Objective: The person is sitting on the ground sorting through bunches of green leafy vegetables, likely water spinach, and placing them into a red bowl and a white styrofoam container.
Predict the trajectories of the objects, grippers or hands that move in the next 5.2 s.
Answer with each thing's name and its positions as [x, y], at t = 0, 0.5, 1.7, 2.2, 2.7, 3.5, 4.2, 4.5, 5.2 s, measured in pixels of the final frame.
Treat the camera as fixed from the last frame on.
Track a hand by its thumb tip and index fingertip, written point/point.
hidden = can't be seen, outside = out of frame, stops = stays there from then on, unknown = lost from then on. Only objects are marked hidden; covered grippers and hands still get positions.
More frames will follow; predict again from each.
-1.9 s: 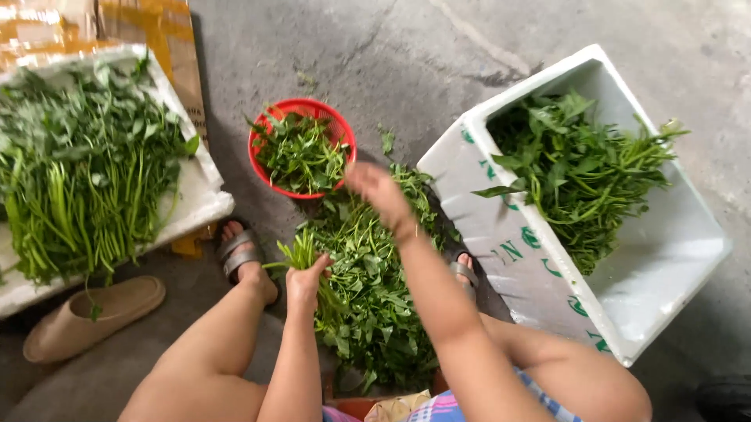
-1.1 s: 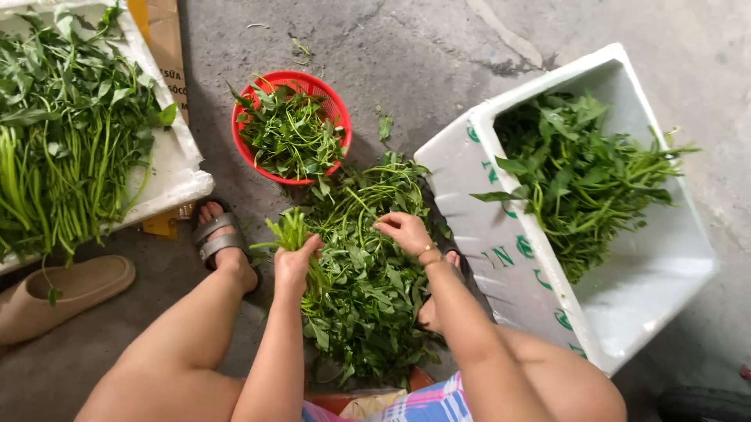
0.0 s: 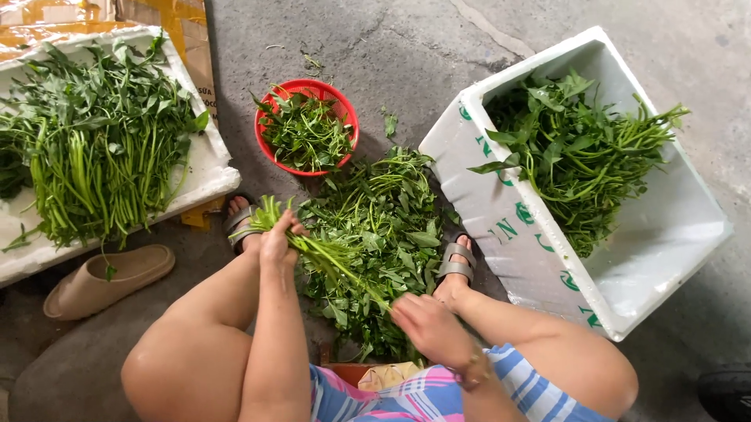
bunch of water spinach stems: [298, 239] [317, 243] [315, 243] [301, 239] stops
left hand: [283, 213]/[283, 214] [326, 224]/[326, 231] [335, 239]/[328, 251] [316, 221]/[315, 237] [321, 222]/[316, 230] [309, 222]/[301, 223] [314, 218]/[305, 216] stops
right hand: [396, 318]/[400, 325] [364, 238]/[358, 241] [333, 228]/[333, 224] [317, 174]/[324, 176] [380, 193]/[379, 190] [374, 257]/[369, 249] [353, 256]/[346, 243] [368, 237]/[364, 237] [372, 224]/[372, 220]

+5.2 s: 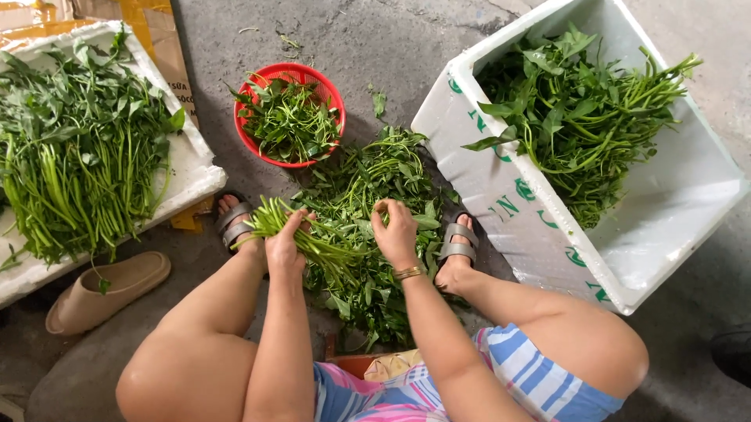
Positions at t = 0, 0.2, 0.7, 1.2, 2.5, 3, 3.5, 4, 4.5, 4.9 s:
bunch of water spinach stems: [298, 234] [305, 230] [288, 231] [248, 229] [323, 236] [314, 235] [294, 228] [226, 227] [305, 227] [308, 237]
left hand: [306, 213]/[298, 214] [312, 212]/[313, 212] [278, 207]/[280, 213] [240, 203]/[238, 205] [335, 223]/[331, 232] [321, 223]/[304, 233] [291, 208]/[283, 218] [215, 205]/[213, 213] [322, 218]/[317, 219] [328, 232]/[320, 236]
right hand: [366, 214]/[367, 209] [334, 236]/[333, 229] [352, 257]/[358, 264] [383, 282]/[394, 289] [364, 210]/[365, 212] [332, 229]/[332, 223] [325, 231]/[332, 233] [385, 227]/[383, 226] [331, 216]/[326, 196] [348, 208]/[354, 198]

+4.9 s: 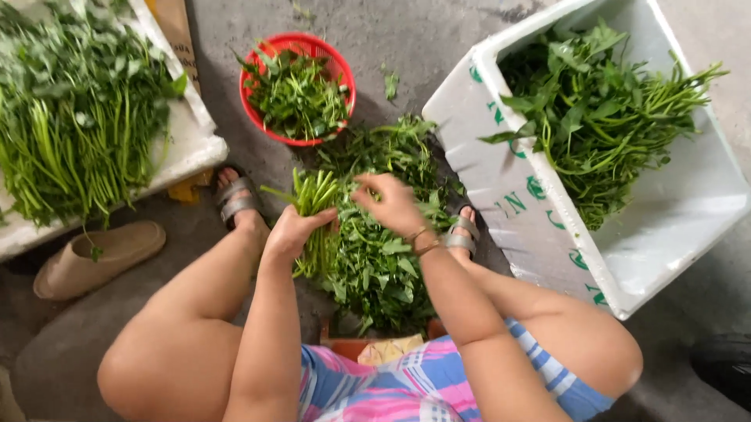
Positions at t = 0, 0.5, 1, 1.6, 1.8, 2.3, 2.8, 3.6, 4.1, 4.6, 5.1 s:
bunch of water spinach stems: [312, 218] [203, 190] [195, 200] [312, 221] [313, 223] [308, 218] [287, 213] [262, 194] [174, 176] [329, 219] [274, 216]
left hand: [333, 214]/[324, 217] [235, 174]/[228, 172] [228, 194]/[221, 190] [337, 224]/[327, 226] [343, 228]/[332, 228] [336, 217]/[327, 217] [304, 200]/[296, 202] [263, 163]/[267, 178] [172, 143]/[166, 150] [358, 231]/[353, 223] [320, 203]/[317, 209]
right hand: [355, 191]/[362, 182] [349, 192]/[356, 167] [304, 223]/[311, 220] [341, 229]/[332, 227] [346, 231]/[343, 232] [365, 215]/[359, 216] [382, 210]/[383, 207] [355, 247]/[355, 261] [419, 279]/[413, 292] [353, 218]/[353, 208] [364, 210]/[365, 211]

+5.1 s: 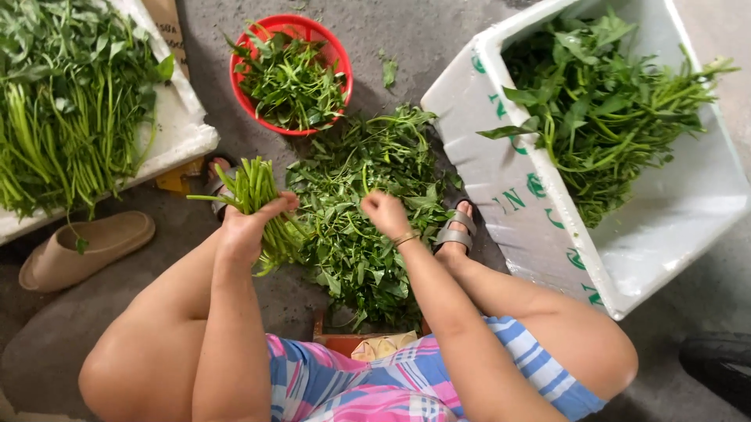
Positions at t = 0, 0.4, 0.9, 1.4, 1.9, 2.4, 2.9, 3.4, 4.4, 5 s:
bunch of water spinach stems: [265, 211] [266, 205] [275, 200] [265, 191] [304, 200] [265, 200] [285, 188] [285, 203] [295, 206] [306, 224]
left hand: [314, 199]/[310, 204] [285, 184]/[287, 200] [282, 191]/[285, 201] [278, 181]/[276, 198] [318, 191]/[307, 198] [292, 178]/[255, 194] [317, 173]/[273, 183] [254, 172]/[237, 175] [318, 198]/[307, 202] [334, 232]/[326, 227]
right hand: [359, 203]/[361, 203] [375, 214]/[370, 212] [360, 186]/[356, 168] [351, 163]/[350, 162] [329, 198]/[328, 196] [356, 256]/[354, 266] [332, 222]/[340, 205] [353, 161]/[353, 161] [347, 216]/[351, 212] [334, 234]/[325, 232]

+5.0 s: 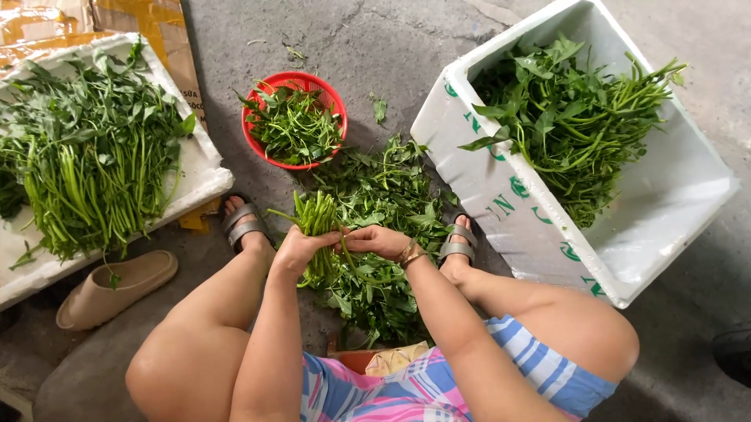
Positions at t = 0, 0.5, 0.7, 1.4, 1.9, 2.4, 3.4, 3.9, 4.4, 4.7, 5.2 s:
bunch of water spinach stems: [318, 234] [315, 228] [307, 224] [314, 233] [278, 217] [258, 209] [289, 218] [279, 209] [279, 205] [308, 227] [339, 228]
left hand: [343, 239]/[336, 236] [339, 227]/[334, 221] [328, 216]/[323, 214] [324, 221]/[306, 226] [282, 196]/[273, 205] [256, 185]/[249, 189] [282, 199]/[282, 205] [271, 195]/[277, 193] [292, 184]/[285, 187] [329, 201]/[309, 216] [356, 236]/[346, 227]
right hand: [344, 244]/[336, 244] [358, 219]/[355, 214] [353, 240]/[348, 225] [341, 245]/[341, 251] [371, 275]/[374, 285] [381, 260]/[394, 236] [311, 243]/[317, 246] [376, 183]/[379, 185] [396, 191]/[402, 190] [384, 223]/[389, 216] [374, 230]/[369, 210]

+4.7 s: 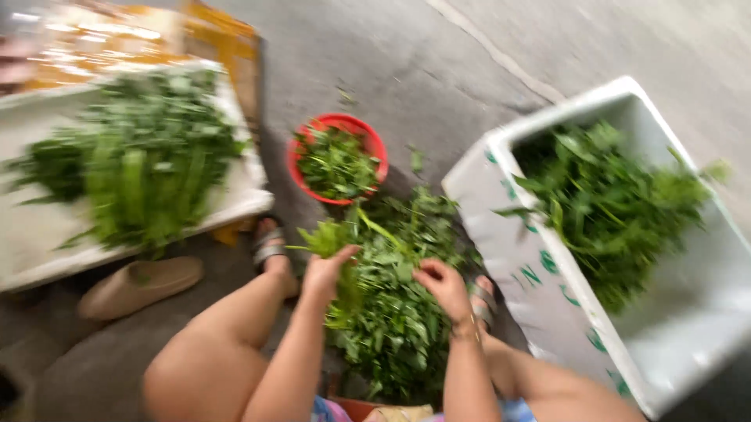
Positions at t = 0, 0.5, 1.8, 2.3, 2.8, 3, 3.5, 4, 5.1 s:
bunch of water spinach stems: [337, 263] [370, 271] [347, 262] [336, 256] [316, 234] [274, 213] [312, 234] [320, 231] [332, 262]
leafy water spinach sprig: hidden hidden hidden hidden hidden hidden [428, 208] [423, 202] [354, 164]
left hand: [363, 241]/[339, 252] [386, 282]/[376, 270] [370, 261]/[352, 255] [340, 234]/[340, 238] [317, 214]/[310, 213] [276, 196]/[278, 200] [315, 218]/[309, 216] [342, 218]/[316, 230] [355, 260]/[352, 261]
right hand: [412, 272]/[418, 266] [403, 278]/[400, 257] [402, 261]/[388, 266] [370, 291]/[368, 304] [397, 321]/[399, 337] [428, 325]/[430, 347] [419, 228]/[419, 228] [425, 218]/[429, 217] [367, 197]/[374, 184]

